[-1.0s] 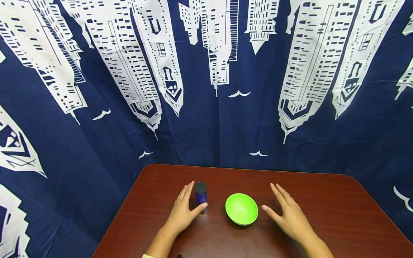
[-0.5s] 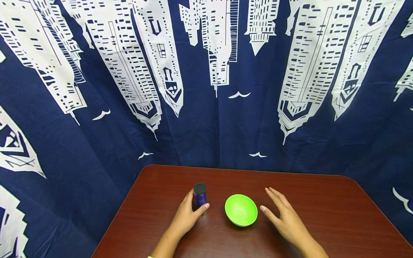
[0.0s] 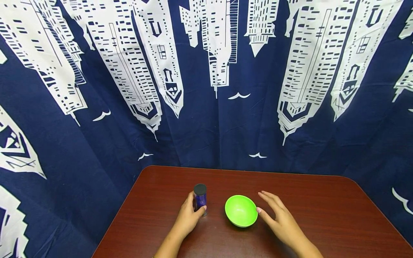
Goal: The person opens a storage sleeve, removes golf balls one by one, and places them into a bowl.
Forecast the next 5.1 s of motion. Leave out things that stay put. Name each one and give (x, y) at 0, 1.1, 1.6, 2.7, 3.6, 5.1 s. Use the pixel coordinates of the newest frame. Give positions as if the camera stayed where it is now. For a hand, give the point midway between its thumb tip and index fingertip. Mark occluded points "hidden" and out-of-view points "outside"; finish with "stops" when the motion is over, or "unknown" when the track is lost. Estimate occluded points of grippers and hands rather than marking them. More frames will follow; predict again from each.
clear plastic golf ball sleeve: (201, 201) (205, 204) (210, 204) (219, 215) (222, 217) (223, 218)
black sleeve cap: (200, 190) (206, 191) (215, 195) (231, 210) (236, 215) (237, 216)
blue golf ball: (201, 199) (205, 200) (212, 203) (223, 213) (227, 216) (229, 216)
blue golf ball: hidden (205, 206) (209, 207) (216, 216) (219, 218) (220, 218)
left hand: (206, 198) (211, 199) (217, 203) (227, 214) (230, 217) (230, 218)
right hand: (262, 201) (251, 203) (246, 204) (234, 211) (236, 216) (239, 215)

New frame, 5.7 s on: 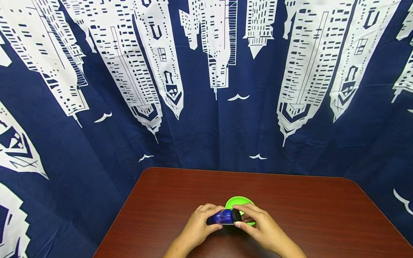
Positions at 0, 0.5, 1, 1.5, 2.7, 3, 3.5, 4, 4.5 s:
clear plastic golf ball sleeve: (221, 218) (221, 216) (218, 213) (213, 208) stops
black sleeve cap: (237, 216) (238, 212) (248, 204) (259, 200) (266, 214) stops
blue golf ball: (228, 216) (227, 214) (225, 209) (219, 203) stops
blue golf ball: (219, 218) (218, 217) (217, 213) (212, 208) stops
blue golf ball: (210, 220) (211, 220) (209, 217) (206, 214) (204, 212) stops
left hand: (229, 218) (229, 216) (227, 212) (222, 206) (219, 205) stops
right hand: (238, 215) (239, 212) (249, 204) (260, 200) (268, 214) (267, 216) (266, 216) (269, 207) (265, 199)

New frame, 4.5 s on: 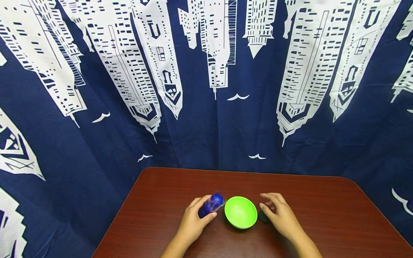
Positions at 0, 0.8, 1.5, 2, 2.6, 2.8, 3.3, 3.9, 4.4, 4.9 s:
clear plastic golf ball sleeve: (211, 206) (215, 203) (218, 204) (220, 207) stops
blue golf ball: (217, 201) (220, 201) (224, 203) (227, 208) (228, 209) (228, 209) (235, 212) (234, 212) (235, 211) (238, 208)
blue golf ball: (210, 206) (210, 204) (214, 205) (217, 207) (217, 208) (217, 208) (222, 209) (221, 209) (216, 209) (214, 208)
blue golf ball: (203, 211) (204, 208) hidden hidden hidden hidden (210, 204) (209, 205) hidden hidden
right hand: (264, 199) (255, 201) (246, 208) (241, 210) (239, 210) (239, 210) (240, 212) (239, 211) (240, 211) (243, 208)

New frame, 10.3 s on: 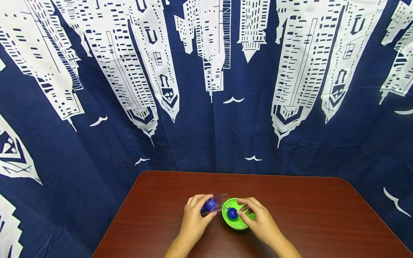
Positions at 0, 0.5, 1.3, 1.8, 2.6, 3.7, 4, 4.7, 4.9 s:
blue golf ball: (211, 205) (212, 205) (213, 206) (214, 207) (215, 207) (233, 210) stops
blue golf ball: hidden hidden hidden hidden hidden (219, 207) (220, 207) (218, 207) (210, 206)

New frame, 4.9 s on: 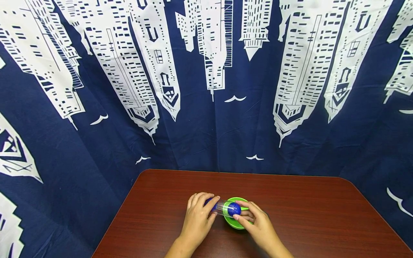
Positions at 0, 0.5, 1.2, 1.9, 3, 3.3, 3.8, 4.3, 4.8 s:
clear plastic golf ball sleeve: (219, 207) (219, 208) (218, 204) (216, 201) stops
blue golf ball: (234, 209) (235, 208) (241, 204) (242, 207) (244, 213) stops
right hand: (239, 209) (240, 208) (246, 203) (245, 207) (246, 213) stops

